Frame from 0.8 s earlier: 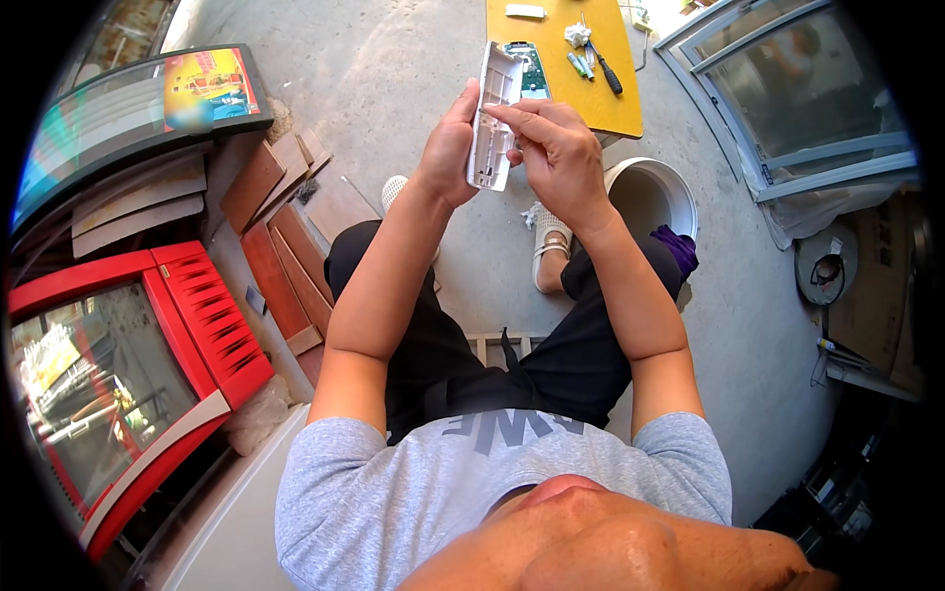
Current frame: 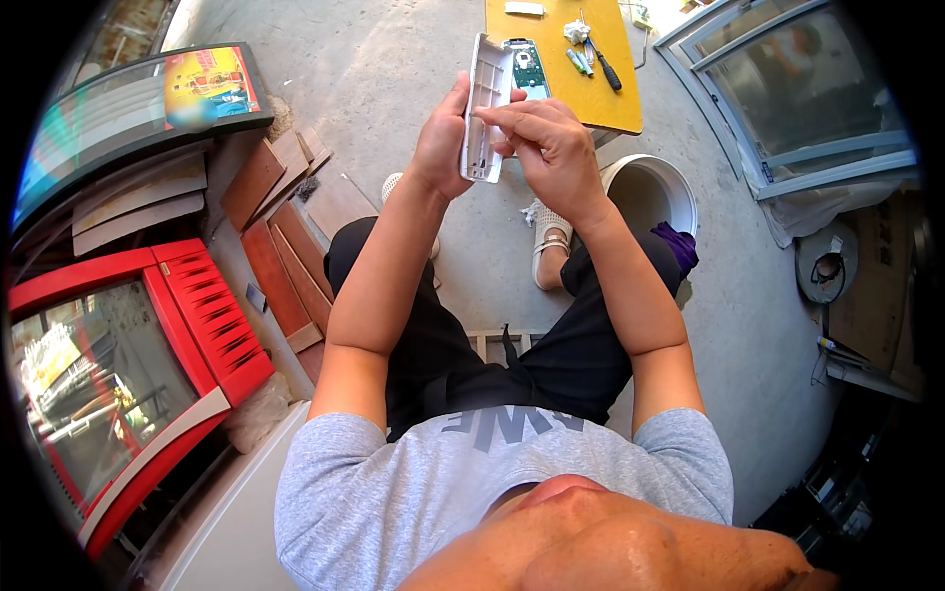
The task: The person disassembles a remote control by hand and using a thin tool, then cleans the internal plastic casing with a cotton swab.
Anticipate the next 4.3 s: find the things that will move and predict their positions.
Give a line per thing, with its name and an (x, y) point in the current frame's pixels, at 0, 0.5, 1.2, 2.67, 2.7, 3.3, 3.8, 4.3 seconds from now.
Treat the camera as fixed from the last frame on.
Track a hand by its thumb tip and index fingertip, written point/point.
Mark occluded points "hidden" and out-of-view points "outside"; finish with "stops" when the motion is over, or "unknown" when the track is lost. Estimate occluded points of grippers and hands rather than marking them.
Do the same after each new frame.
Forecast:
left hand: (455, 76)/(510, 77) (441, 70)/(494, 75) (448, 80)/(499, 80) (439, 74)/(495, 75) (440, 75)/(496, 75) (441, 68)/(500, 80) (445, 69)/(500, 85) (441, 68)/(492, 87)

